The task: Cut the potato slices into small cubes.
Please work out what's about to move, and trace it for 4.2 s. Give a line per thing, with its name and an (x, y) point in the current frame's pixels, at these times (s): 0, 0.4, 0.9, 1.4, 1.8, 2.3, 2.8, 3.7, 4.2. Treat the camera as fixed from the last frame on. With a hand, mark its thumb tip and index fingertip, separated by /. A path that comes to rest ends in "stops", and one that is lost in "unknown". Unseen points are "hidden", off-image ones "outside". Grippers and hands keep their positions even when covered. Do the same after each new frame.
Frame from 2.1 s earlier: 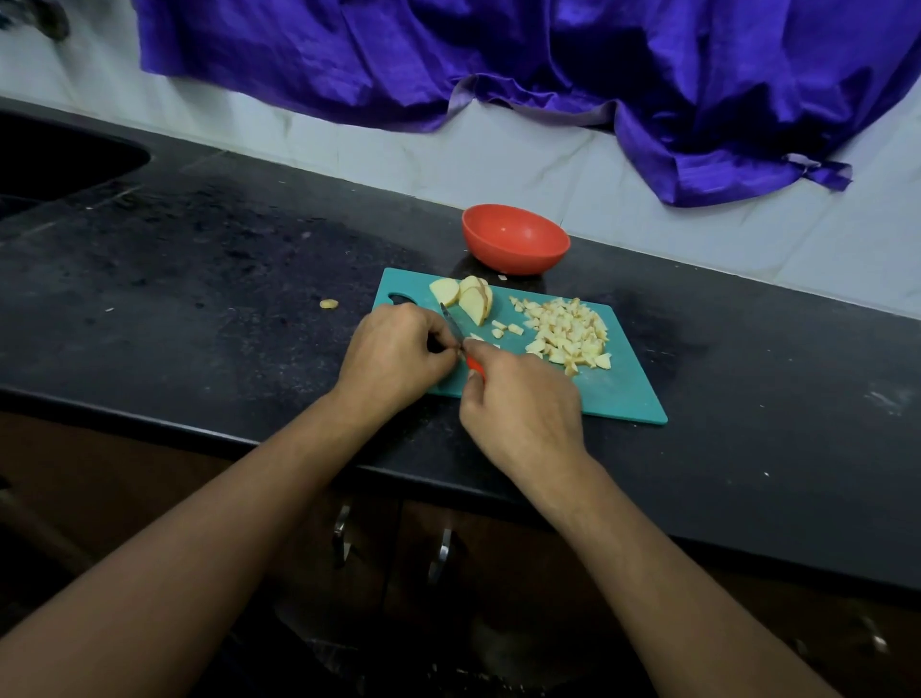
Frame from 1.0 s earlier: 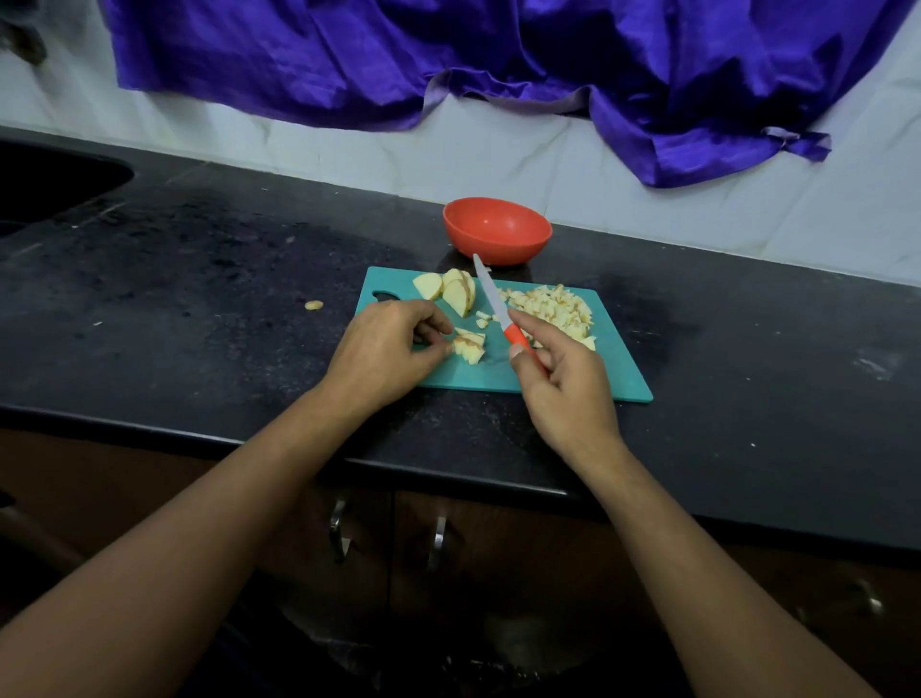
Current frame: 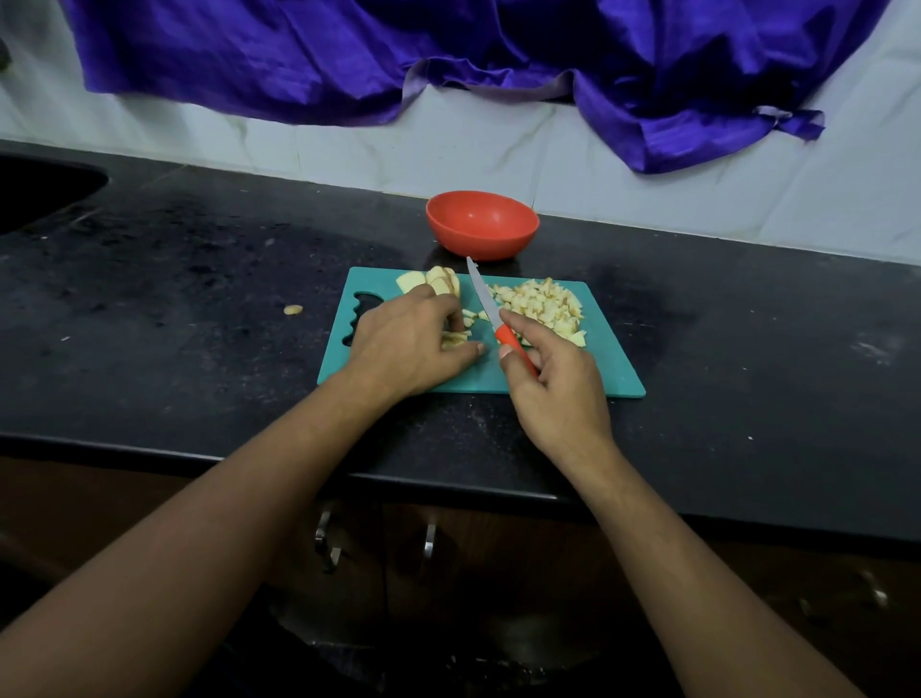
small knife with orange handle: (499, 327) (501, 326) (502, 326) (502, 328) (497, 332) (489, 338) (495, 361) (476, 360) (476, 358)
left hand: (487, 339)/(457, 325) (483, 330)/(461, 325) (474, 317)/(448, 318) (456, 351)/(461, 322) (447, 354)/(448, 317) (438, 346)/(445, 326) (445, 346)/(448, 326) (452, 338)/(448, 323) (459, 343)/(448, 321)
right hand: (505, 345)/(503, 305) (507, 345)/(505, 304) (509, 344)/(507, 304) (507, 345)/(506, 304) (504, 349)/(503, 308) (492, 351)/(490, 310) (502, 367)/(493, 332) (481, 363)/(467, 325) (486, 361)/(471, 324)

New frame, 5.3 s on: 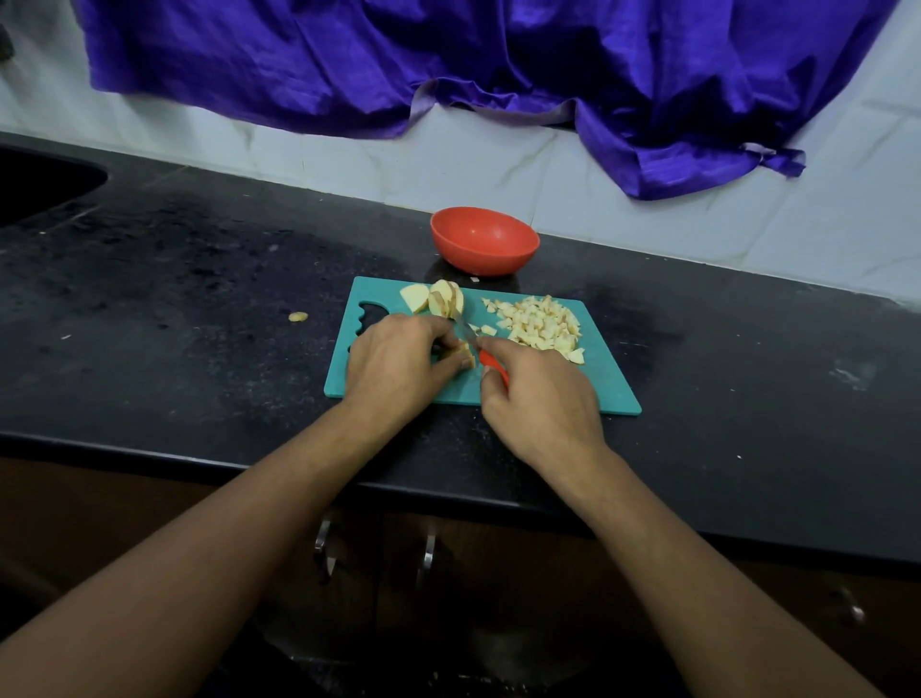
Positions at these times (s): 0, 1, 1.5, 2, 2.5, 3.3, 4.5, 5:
small knife with orange handle: (479, 354) (479, 369) (495, 361) (475, 370) (475, 360) (496, 367) (507, 374) (507, 376)
right hand: (486, 359)/(477, 323) (487, 385)/(473, 344) (504, 373)/(488, 333) (480, 376)/(467, 332) (486, 392)/(472, 343) (509, 376)/(491, 338) (518, 380)/(499, 342) (524, 380)/(490, 347)

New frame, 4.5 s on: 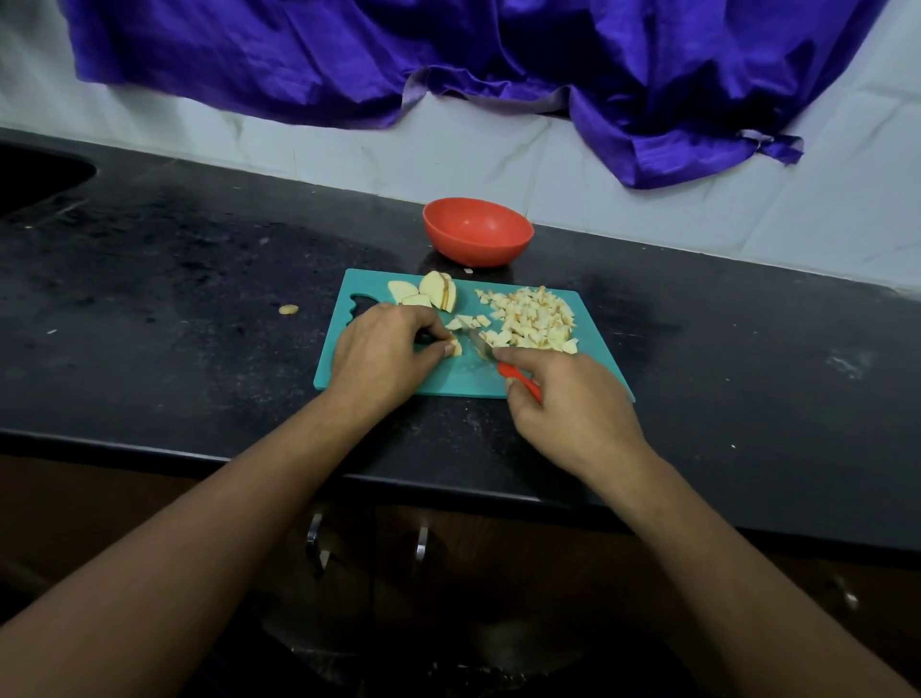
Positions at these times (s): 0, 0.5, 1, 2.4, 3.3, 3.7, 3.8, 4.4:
small knife with orange handle: (498, 364) (498, 366) (528, 357) (465, 355) (481, 367) (470, 355) (463, 356) (463, 357)
right hand: (509, 371)/(489, 333) (515, 371)/(480, 338) (542, 365)/(512, 335) (472, 358)/(459, 319) (490, 384)/(473, 345) (478, 361)/(466, 322) (469, 364)/(457, 322) (475, 385)/(462, 340)

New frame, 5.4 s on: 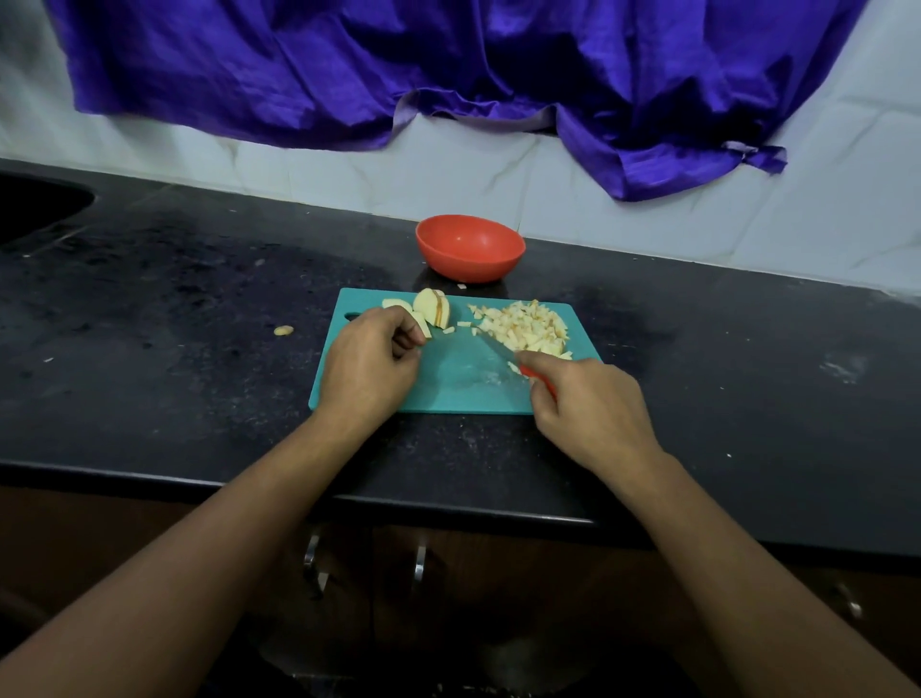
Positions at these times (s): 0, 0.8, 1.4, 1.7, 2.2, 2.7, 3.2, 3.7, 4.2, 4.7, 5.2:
small knife with orange handle: (520, 366) (533, 336) (505, 359) (507, 352) (518, 346) (517, 347) (519, 347) (489, 363) stops
stack of potato slices: (433, 307) (433, 307) (433, 307) (433, 307) (444, 310) (455, 314) (445, 345) (443, 347) (431, 341) stops
left hand: (411, 348)/(420, 342) (417, 349)/(424, 343) (420, 350)/(425, 343) (427, 323)/(421, 311) (443, 310)/(430, 290) (447, 299)/(454, 285) (451, 351)/(455, 328) (446, 366)/(452, 328) (431, 340)/(431, 318) (425, 334)/(424, 312) (433, 340)/(431, 317)
right hand: (537, 371)/(514, 343) (548, 345)/(529, 319) (521, 367)/(502, 339) (522, 364)/(507, 333) (530, 356)/(520, 321) (530, 357)/(520, 323) (528, 357)/(519, 324) (504, 374)/(488, 341) stops

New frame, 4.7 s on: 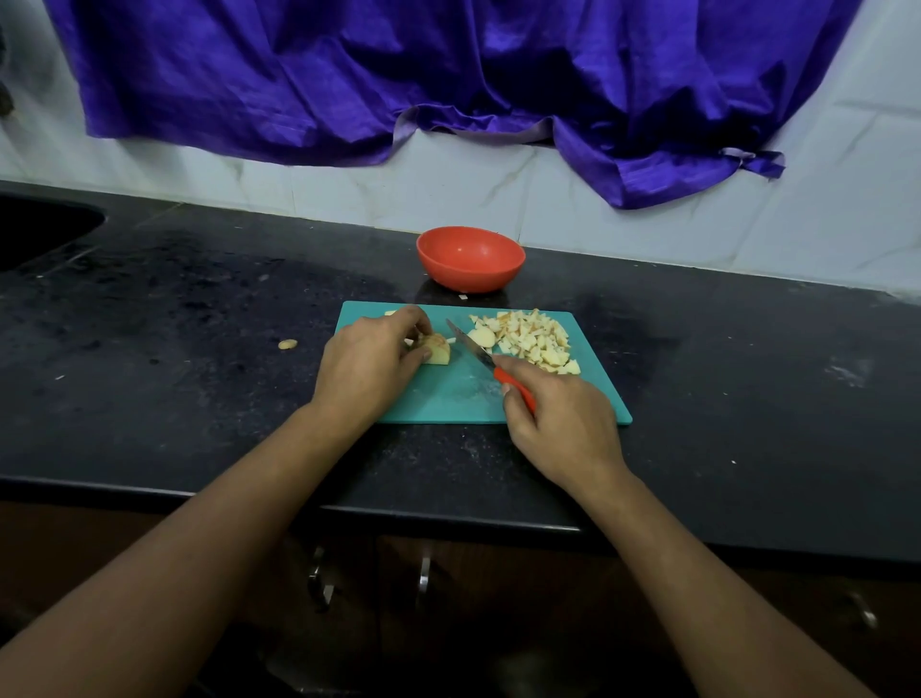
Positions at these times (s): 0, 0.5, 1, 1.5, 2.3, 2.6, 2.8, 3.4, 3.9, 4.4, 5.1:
small knife with orange handle: (495, 370) (493, 371) (493, 372) (496, 371) (482, 358) (504, 337) (510, 346) (477, 367) (474, 369) (467, 388) (465, 370)
stack of potato slices: (435, 348) (434, 350) (437, 347) (439, 335) (438, 337) (434, 333) (443, 348) (444, 361) stops
half-round potato slice: hidden hidden hidden hidden (453, 330) (452, 330) (433, 338) stops
left hand: (427, 345)/(424, 323) (434, 351)/(432, 328) (428, 349)/(427, 330) (425, 330)/(424, 321) (432, 333)/(433, 316) (426, 329)/(421, 317) (435, 347)/(435, 335) (438, 358)/(434, 345) (443, 365)/(440, 357) (441, 365)/(438, 360) (437, 362)/(438, 350)
right hand: (506, 381)/(495, 348) (505, 381)/(495, 347) (505, 381)/(495, 347) (506, 379)/(496, 347) (491, 367)/(479, 338) (517, 344)/(504, 318) (525, 358)/(513, 325) (488, 379)/(479, 341) (483, 381)/(475, 346) (476, 396)/(463, 362) (475, 392)/(467, 353)

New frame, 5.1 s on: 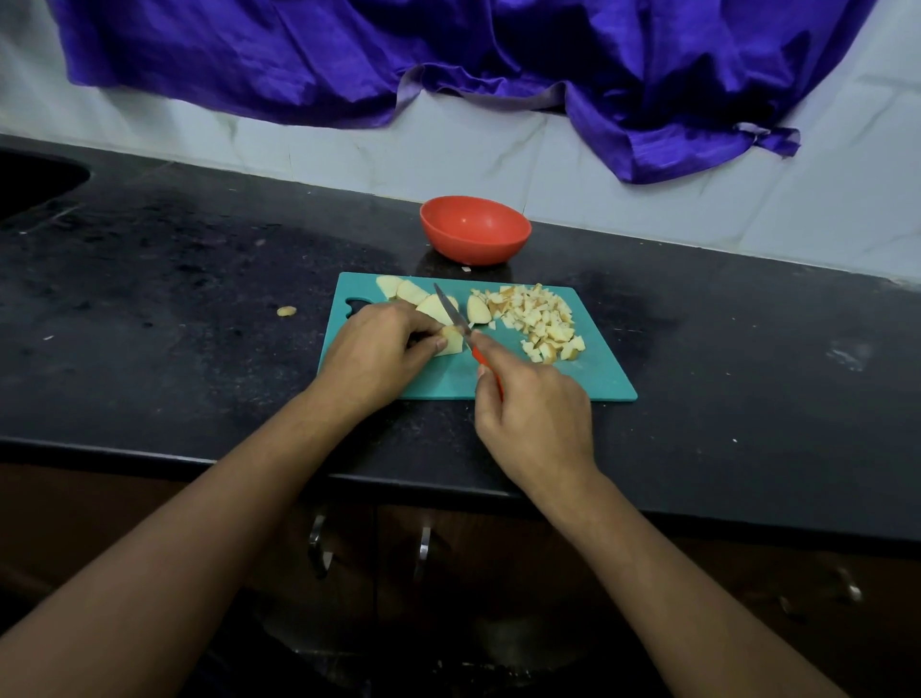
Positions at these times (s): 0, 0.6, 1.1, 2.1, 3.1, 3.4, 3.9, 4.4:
small knife with orange handle: (471, 341) (474, 369) (471, 334) (471, 339) (483, 354) (454, 335) (449, 354) (498, 341)
left hand: (441, 333)/(442, 321) (439, 333)/(438, 324) (444, 337)/(442, 327) (435, 333)/(432, 323) (437, 333)/(433, 328) (436, 334)/(434, 331) (436, 333)/(429, 331) (438, 339)/(430, 340)
right hand: (481, 363)/(473, 323) (482, 380)/(470, 342) (478, 344)/(471, 306) (480, 345)/(471, 310) (488, 359)/(478, 324) (458, 342)/(450, 308) (459, 378)/(452, 330) (509, 353)/(499, 317)

